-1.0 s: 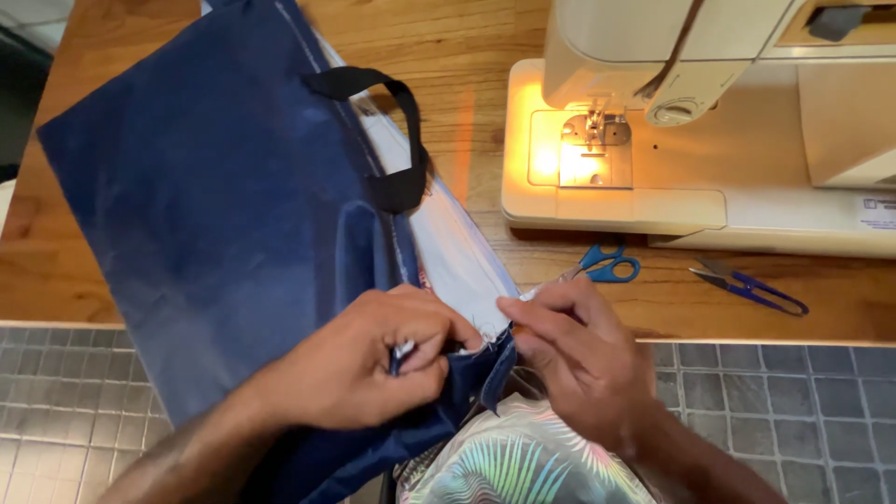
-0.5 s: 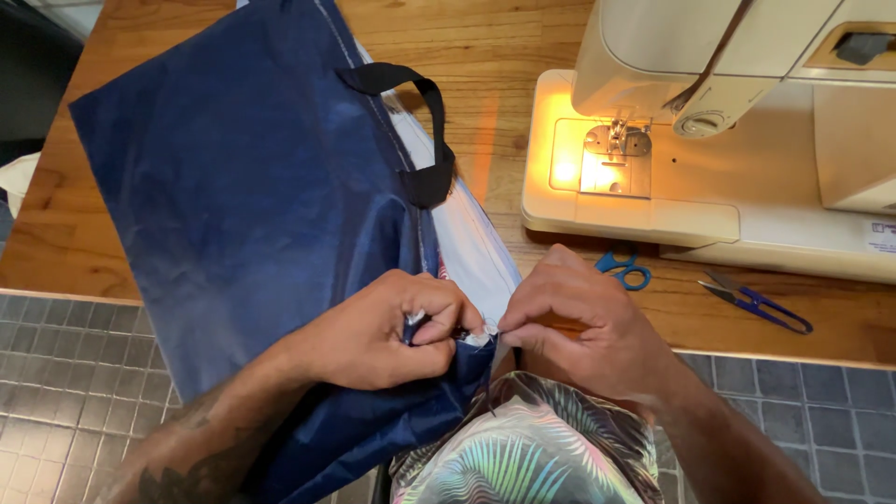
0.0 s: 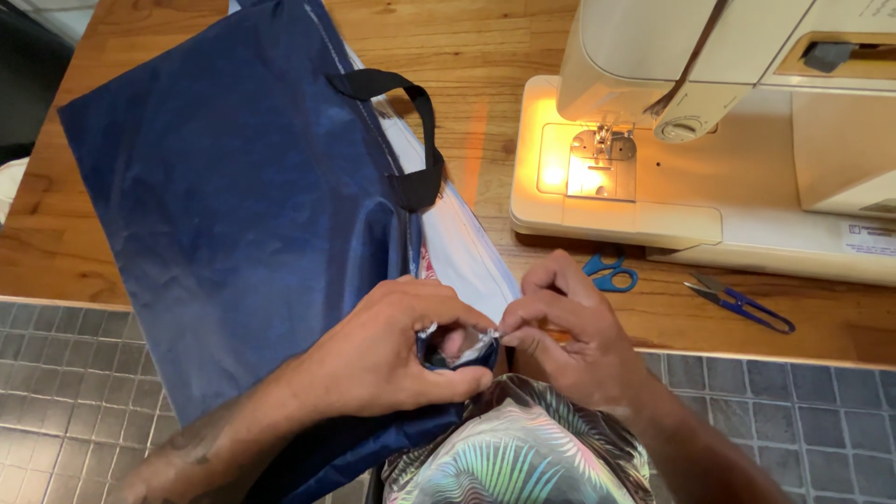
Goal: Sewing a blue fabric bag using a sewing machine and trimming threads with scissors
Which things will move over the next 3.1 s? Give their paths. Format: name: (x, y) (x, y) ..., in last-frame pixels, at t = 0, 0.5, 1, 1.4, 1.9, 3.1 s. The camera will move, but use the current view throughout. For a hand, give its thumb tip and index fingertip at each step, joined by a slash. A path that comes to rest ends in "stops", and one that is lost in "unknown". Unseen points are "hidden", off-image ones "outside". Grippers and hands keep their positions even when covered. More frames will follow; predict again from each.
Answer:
navy blue fabric bag with black handles: (280, 238) (276, 252) (275, 255) (282, 243) (284, 230) (289, 220)
left hand: (480, 363)/(501, 337) (483, 362)/(486, 360) (492, 374)/(503, 363) (488, 421)/(506, 394) (523, 319)/(520, 326) (498, 305)/(502, 306)
right hand: (505, 333)/(501, 331) (512, 374)/(501, 358) (503, 390)/(518, 366) (528, 371)/(528, 374) (539, 385)/(536, 388) (525, 356)/(524, 343)

